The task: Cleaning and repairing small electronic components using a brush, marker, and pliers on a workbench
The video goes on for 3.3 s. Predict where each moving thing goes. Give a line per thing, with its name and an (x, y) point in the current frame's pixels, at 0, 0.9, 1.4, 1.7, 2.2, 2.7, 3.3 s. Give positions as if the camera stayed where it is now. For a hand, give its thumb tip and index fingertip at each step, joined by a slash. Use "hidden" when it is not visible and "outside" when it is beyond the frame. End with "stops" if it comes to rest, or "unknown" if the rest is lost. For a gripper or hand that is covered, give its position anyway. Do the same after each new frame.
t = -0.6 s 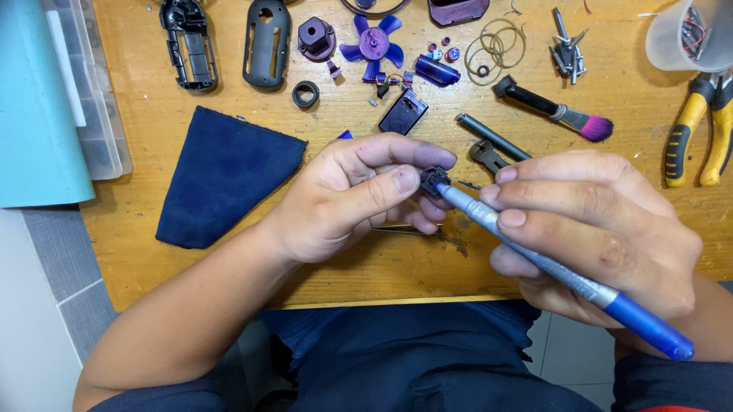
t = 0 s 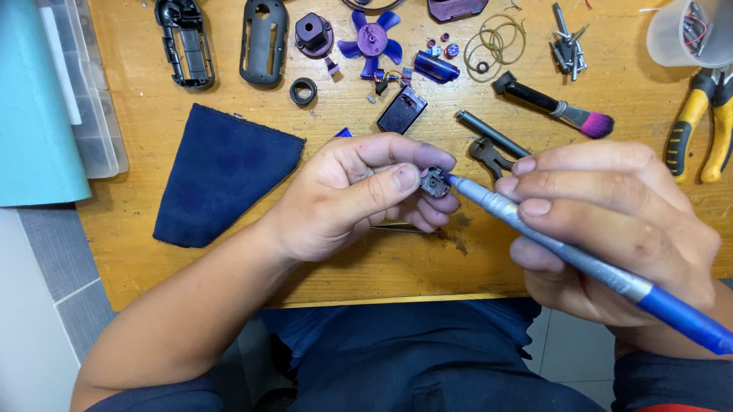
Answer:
blue and silver marker: (586, 264) (569, 269) (570, 269) (565, 265) (556, 269) (559, 267) (587, 266)
left hand: (409, 177)/(448, 164) (414, 180)/(446, 170) (418, 180)/(447, 173) (418, 178)/(446, 169) (422, 183)/(446, 167) (421, 186)/(448, 170) (422, 204)/(443, 172)
right hand: (519, 242)/(529, 209) (501, 249)/(512, 212) (502, 243)/(514, 210) (493, 246)/(507, 207) (493, 248)/(501, 214) (492, 247)/(500, 214) (516, 243)/(526, 199)

